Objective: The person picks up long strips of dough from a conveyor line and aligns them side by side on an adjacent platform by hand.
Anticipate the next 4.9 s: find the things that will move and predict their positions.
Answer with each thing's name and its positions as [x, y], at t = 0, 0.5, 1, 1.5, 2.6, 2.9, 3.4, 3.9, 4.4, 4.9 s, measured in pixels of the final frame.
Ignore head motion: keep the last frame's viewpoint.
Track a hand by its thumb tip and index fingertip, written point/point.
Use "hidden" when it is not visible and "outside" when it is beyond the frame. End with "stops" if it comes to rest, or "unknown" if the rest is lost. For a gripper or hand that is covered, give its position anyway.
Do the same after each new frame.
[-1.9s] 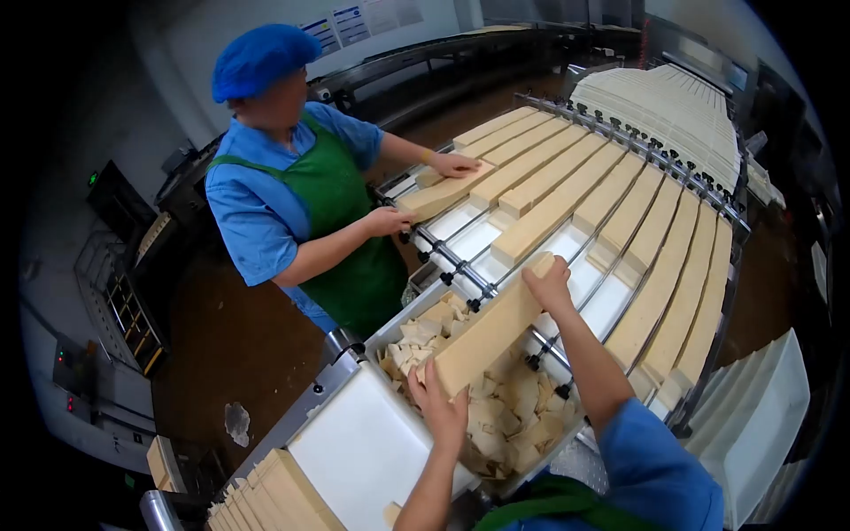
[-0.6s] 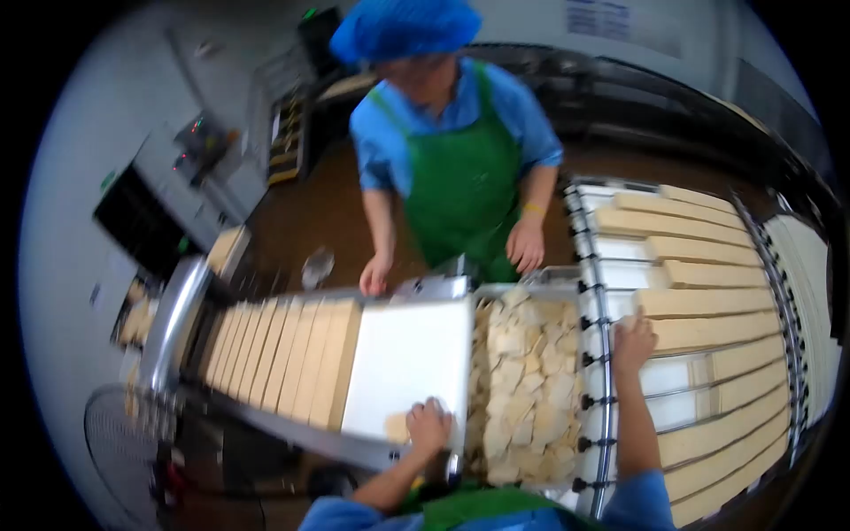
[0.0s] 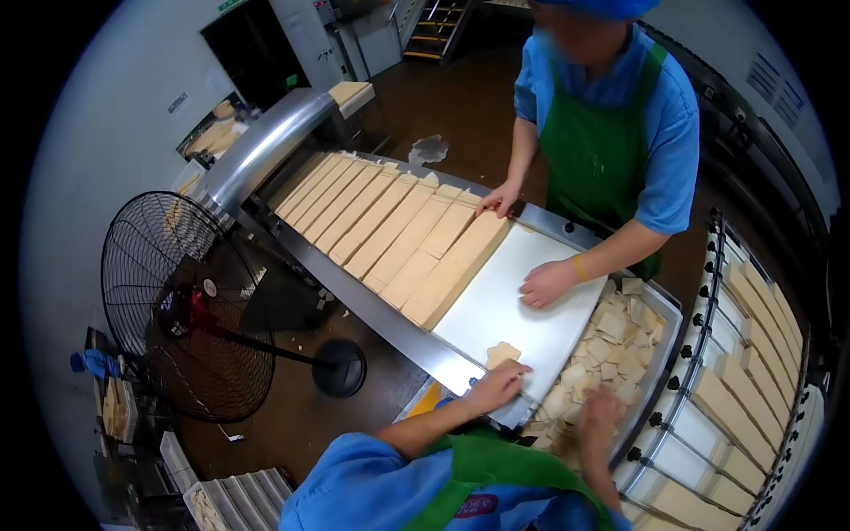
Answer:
long beige dough strip: [432, 259] [432, 259] [441, 244] [447, 239] [683, 450] [680, 460] [687, 462] [713, 476] stops
long beige dough strip: [408, 243] [408, 243] [408, 243] [408, 243] [408, 243] [408, 243] [408, 243] [408, 243] [461, 262] [497, 283]
left hand: [518, 380]/[527, 367] [396, 304]/[385, 289] [426, 304]/[400, 281] [427, 305]/[405, 278] [636, 438]/[665, 409] [643, 452]/[673, 437] [644, 433]/[670, 416] [446, 321]/[417, 296] [439, 317]/[414, 291] [455, 330]/[441, 296]
right hand: [588, 405]/[589, 393] [462, 373]/[459, 366] [452, 253]/[473, 256] [455, 205]/[475, 197] [700, 463]/[695, 475] [702, 468]/[700, 469] [712, 453]/[714, 464] [632, 357]/[655, 343] [479, 232]/[501, 216] [521, 244]/[553, 240]

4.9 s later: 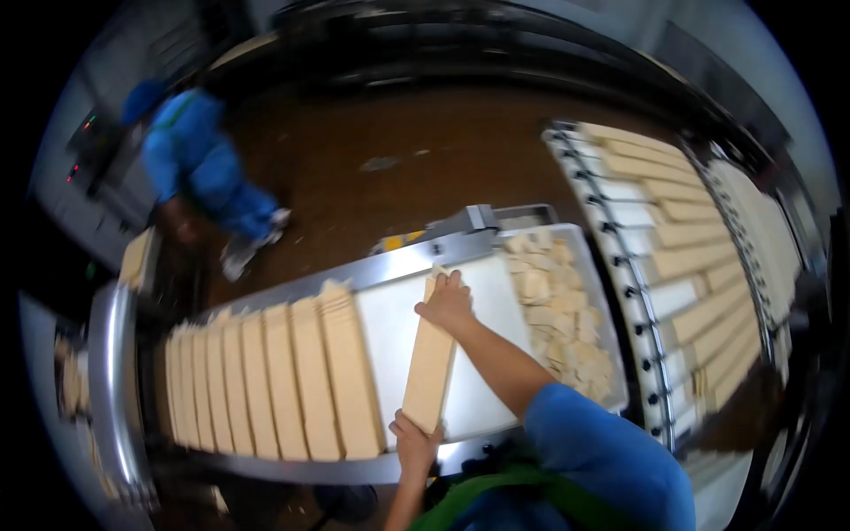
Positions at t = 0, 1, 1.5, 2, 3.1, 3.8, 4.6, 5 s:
long beige dough strip: [430, 356] [680, 296] [700, 290] [697, 288] [726, 239] stops
long beige dough strip: [351, 372] [351, 372] [351, 372] [351, 372] [421, 360] [617, 253] [643, 209] [649, 208]
left hand: [442, 427]/[400, 412] [653, 318]/[657, 293] [662, 305]/[671, 289] [521, 371]/[504, 356] [442, 426]/[396, 422] [578, 304]/[573, 265] [611, 219]/[614, 187] [612, 219]/[617, 190]
right hand: [421, 306]/[444, 275] [698, 277]/[696, 286] [701, 276]/[709, 279] [681, 271]/[695, 267] [404, 315]/[417, 282] [636, 232]/[655, 230] [658, 202]/[658, 209] [658, 201]/[661, 208]

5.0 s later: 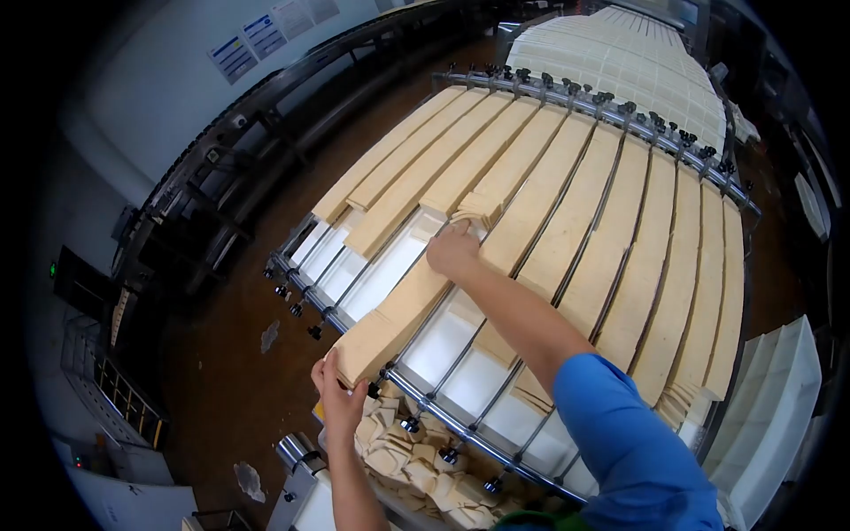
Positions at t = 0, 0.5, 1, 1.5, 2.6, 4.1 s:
long beige dough strip: [398, 311] [405, 299] [421, 286] [417, 288] [426, 290] [426, 290]
long beige dough strip: hidden hidden hidden hidden outside [376, 416]
left hand: [363, 384]/[334, 349] [377, 369]/[352, 339] [378, 363]/[354, 334] [382, 359]/[371, 330] outside [350, 480]/[311, 465]
right hand: [431, 240]/[451, 231] [440, 232]/[457, 214] [448, 209]/[467, 188] [406, 268]/[423, 233] [354, 524]/[331, 501] [430, 332]/[453, 320]

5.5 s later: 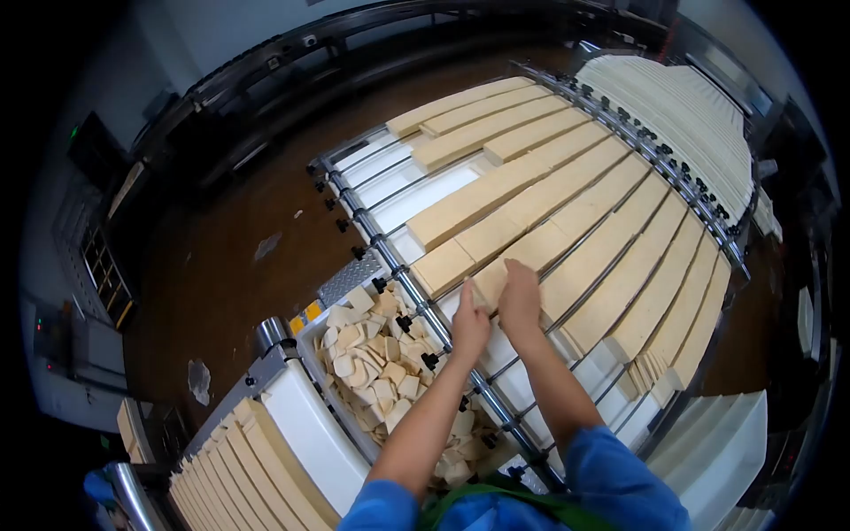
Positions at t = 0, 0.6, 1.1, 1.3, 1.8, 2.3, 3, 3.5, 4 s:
long beige dough strip: [525, 260] [546, 248] stops
long beige dough strip: [286, 465] [286, 465] [309, 443] [288, 463] [264, 477] [286, 474] [442, 462] [610, 469] [636, 442]
left hand: [482, 307]/[468, 279] [356, 459]/[330, 444] [330, 501]/[317, 488] [300, 508]/[290, 496] outside/[263, 529] [298, 527]/[272, 521] [388, 515]/[360, 492] outside [571, 505]/[602, 503]
right hand: [506, 277]/[506, 262] [390, 348]/[396, 314] [255, 422]/[255, 394] [238, 442]/[234, 413] [221, 452]/[212, 431] [244, 443]/[240, 413] [496, 432]/[547, 412] [655, 406]/[661, 399] [673, 384]/[677, 374]

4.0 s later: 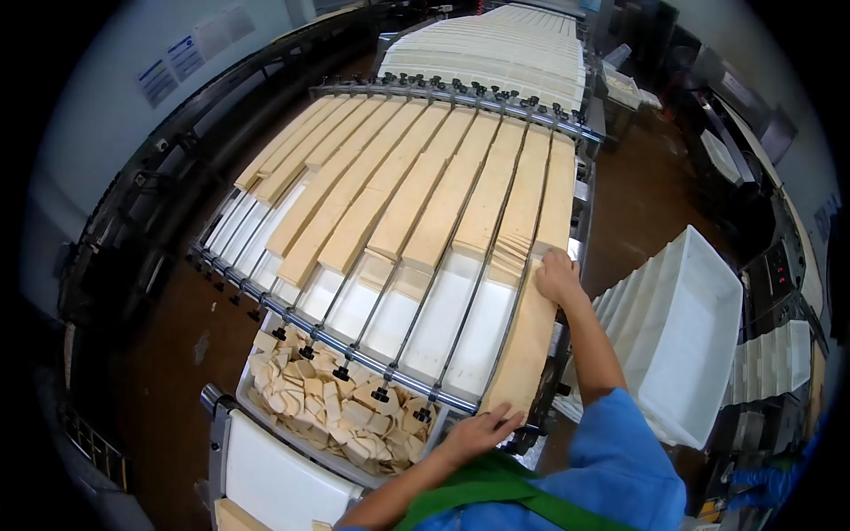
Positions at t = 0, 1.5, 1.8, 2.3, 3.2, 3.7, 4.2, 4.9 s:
long beige dough strip: [526, 339] [517, 317] stops
long beige dough strip: [239, 518] outside outside [276, 473] [477, 344] [477, 337] [463, 332] [463, 332]
left hand: [494, 427]/[521, 411] outside outside [319, 511]/[284, 501] [457, 426]/[449, 394] [415, 420]/[400, 392] outside outside
right hand: [542, 269]/[547, 259] [228, 522]/[214, 502] [233, 503]/[223, 477] [292, 414]/[312, 380] [496, 266]/[508, 250] [478, 273]/[498, 245] [298, 428]/[282, 400] [231, 511]/[222, 492]

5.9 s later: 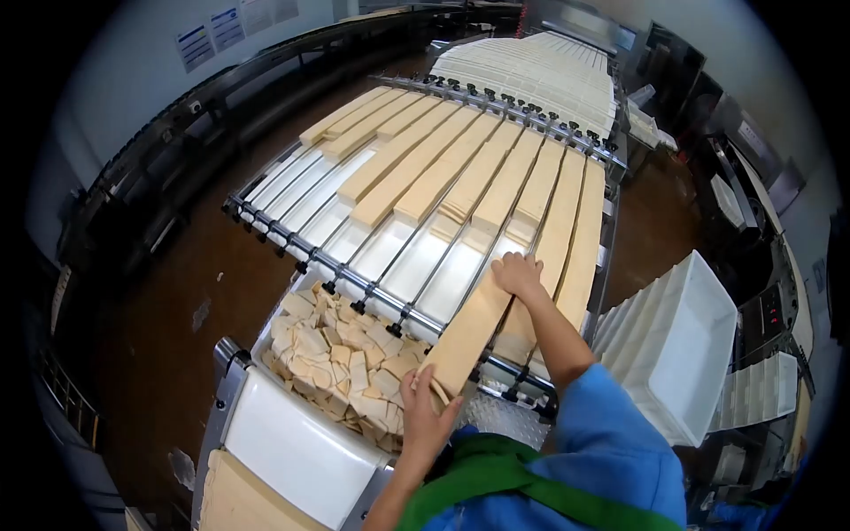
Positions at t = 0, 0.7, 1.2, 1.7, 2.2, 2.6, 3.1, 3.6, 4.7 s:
long beige dough strip: [471, 332] [493, 288] [512, 253] [512, 253] [512, 253] [512, 253] [512, 253] hidden hidden
long beige dough strip: [259, 494] [259, 494] [259, 494] [276, 489] [290, 448] [305, 343] [302, 172] [328, 170] [342, 153]
left hand: [456, 399]/[426, 368] [465, 348]/[458, 319] [328, 493]/[303, 497] [334, 523]/outside [338, 501]/[305, 503] [309, 413]/[270, 402] [287, 219]/[256, 197] [301, 218]/[289, 200] [319, 413]/[299, 403]
right hand: [494, 262]/[508, 258] [500, 230]/[519, 217] [355, 337]/[350, 306] [227, 469]/[214, 445] [253, 418]/[251, 382] [309, 285]/[335, 256] [334, 131]/[362, 125] [358, 143]/[371, 143] [294, 308]/[280, 283]

